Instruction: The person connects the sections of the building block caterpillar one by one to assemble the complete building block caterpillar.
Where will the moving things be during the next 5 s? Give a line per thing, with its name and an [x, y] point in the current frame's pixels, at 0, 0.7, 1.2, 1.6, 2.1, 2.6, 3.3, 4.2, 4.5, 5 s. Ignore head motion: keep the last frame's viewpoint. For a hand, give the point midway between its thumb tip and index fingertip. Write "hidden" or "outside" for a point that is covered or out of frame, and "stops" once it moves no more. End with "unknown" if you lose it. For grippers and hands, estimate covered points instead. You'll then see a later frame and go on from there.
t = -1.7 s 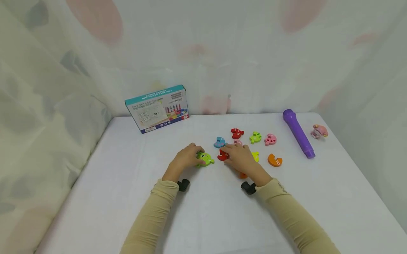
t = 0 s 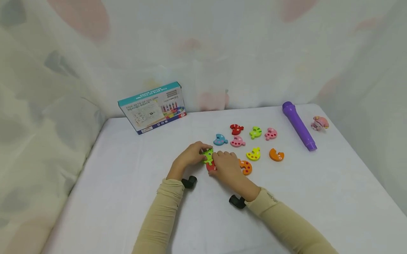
orange dotted caterpillar block: [246, 168] [243, 167] [236, 166] [225, 170] stops
pink dotted caterpillar block: [238, 143] [238, 143] [238, 143] [238, 143] [238, 143] [238, 143] [234, 143] [228, 159] stops
right hand: [207, 167] [234, 169] [228, 167] [218, 171] [216, 170] [225, 153] [229, 145] [220, 163] [220, 163] [235, 149]

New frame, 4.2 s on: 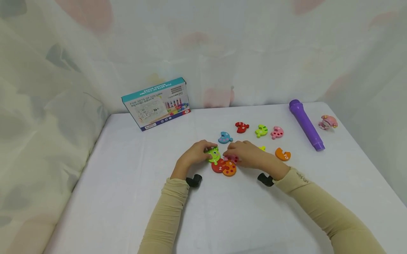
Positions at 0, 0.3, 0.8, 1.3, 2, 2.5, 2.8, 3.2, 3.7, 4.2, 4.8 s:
green striped caterpillar block: [261, 131] [261, 131] [261, 131] [261, 131] [261, 131] [261, 130] [259, 129] [249, 134] [235, 149] stops
right hand: [225, 162] [225, 162] [240, 148] [261, 148] [272, 141] [258, 132] [256, 133] [242, 137] [227, 151] stops

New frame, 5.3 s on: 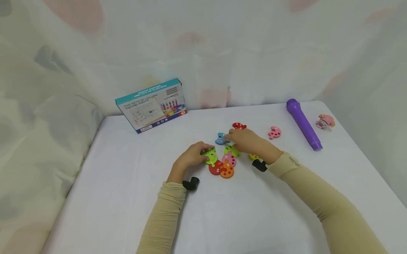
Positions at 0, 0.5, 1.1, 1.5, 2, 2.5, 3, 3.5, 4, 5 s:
blue caterpillar block: [221, 140] [220, 139] [237, 140] [243, 151] [243, 153] stops
right hand: [224, 145] [216, 141] [231, 141] [237, 152] [237, 154] [241, 153] [255, 158] [249, 157] [245, 157] [234, 128]

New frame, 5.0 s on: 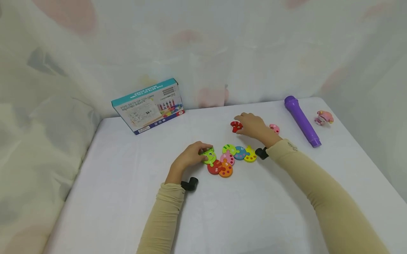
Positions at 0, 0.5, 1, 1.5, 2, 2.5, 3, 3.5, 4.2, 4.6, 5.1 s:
red striped caterpillar block: [237, 126] [237, 128] [250, 142] [251, 147] stops
pink spotted caterpillar block: [275, 128] [275, 128] [275, 128] [275, 128] [275, 128] [273, 130] [273, 129] [258, 132] [251, 138] stops
right hand: [232, 127] [233, 130] [244, 143] [245, 147] [250, 141] [274, 138] [268, 130] [252, 133] [245, 140] [248, 139] [272, 152]

